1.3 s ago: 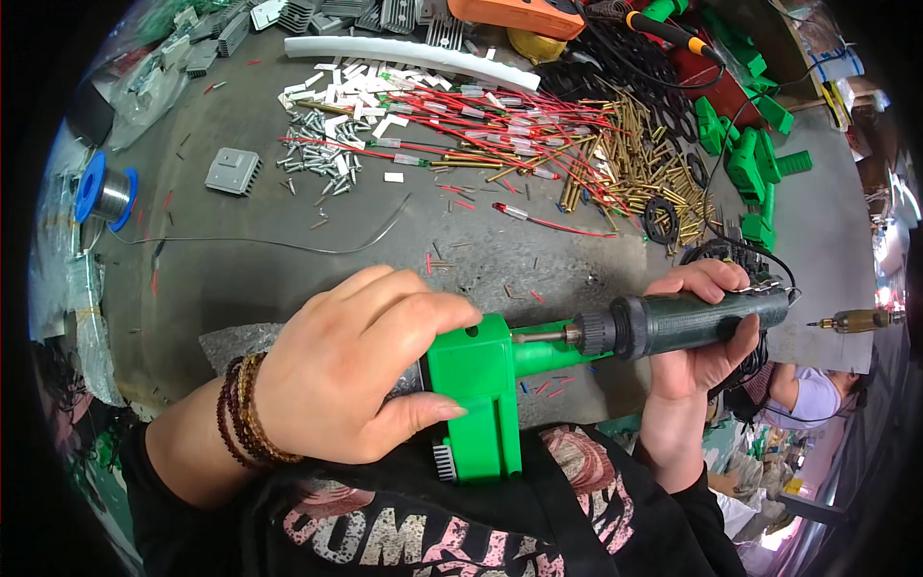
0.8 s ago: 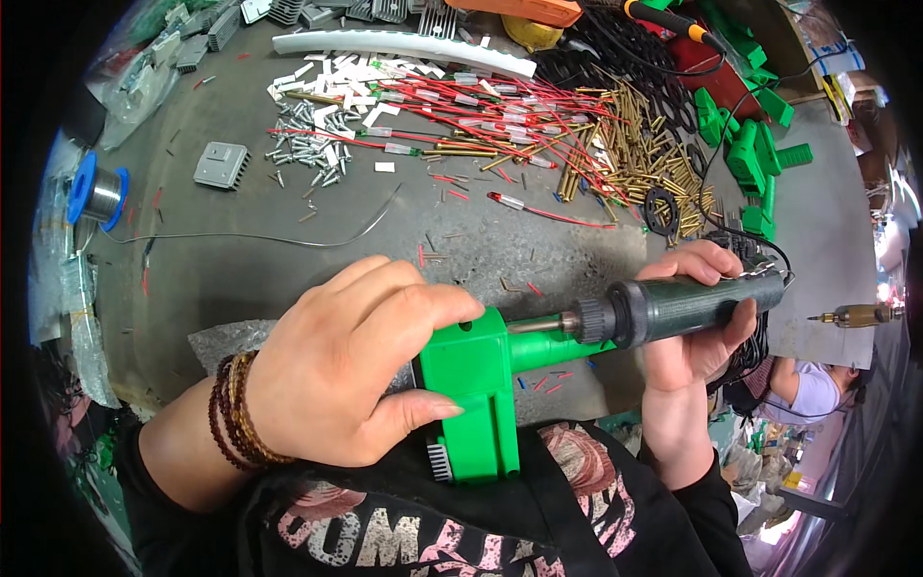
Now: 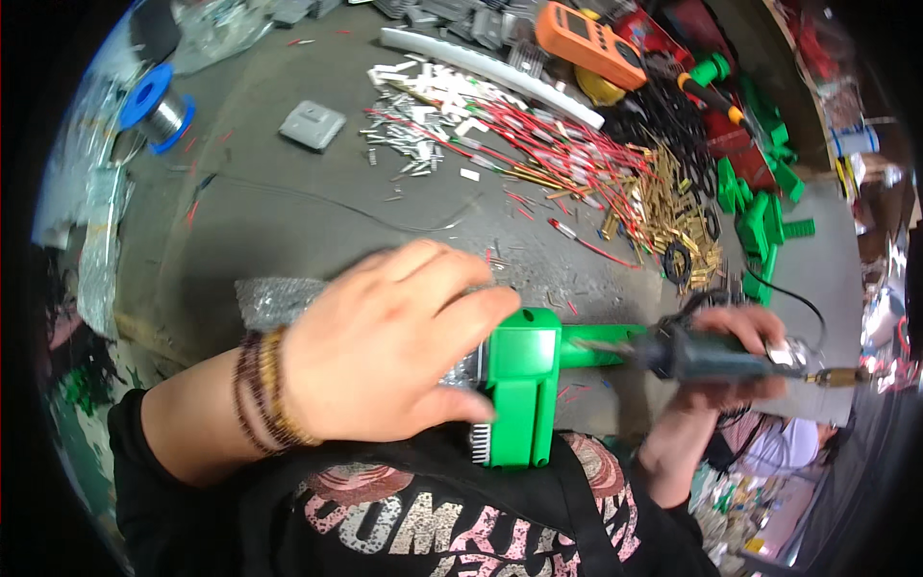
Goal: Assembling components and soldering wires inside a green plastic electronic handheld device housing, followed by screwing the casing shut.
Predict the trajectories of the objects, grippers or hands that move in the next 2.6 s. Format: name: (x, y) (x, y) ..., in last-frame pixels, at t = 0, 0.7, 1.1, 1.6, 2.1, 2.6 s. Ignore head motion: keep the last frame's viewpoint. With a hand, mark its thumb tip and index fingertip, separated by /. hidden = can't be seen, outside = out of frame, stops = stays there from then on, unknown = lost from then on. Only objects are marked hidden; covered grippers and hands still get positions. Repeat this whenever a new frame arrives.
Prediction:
green plastic handheld device: (522, 372) (518, 422) (497, 351) (499, 355) (444, 361) (444, 354)
yellow-handled needle-nose pliers: hidden hidden (723, 323) (774, 332) (634, 388) (710, 358)
left hand: (477, 400)/(506, 294) (413, 415)/(432, 335) (377, 384)/(437, 298) (401, 363)/(431, 260) (314, 274)/(342, 164) (384, 333)/(397, 243)
right hand: (777, 394)/(779, 342) (718, 316)/(727, 325) (711, 333)/(721, 341) (785, 360)/(766, 343) (653, 420)/(649, 399) (698, 400)/(697, 377)

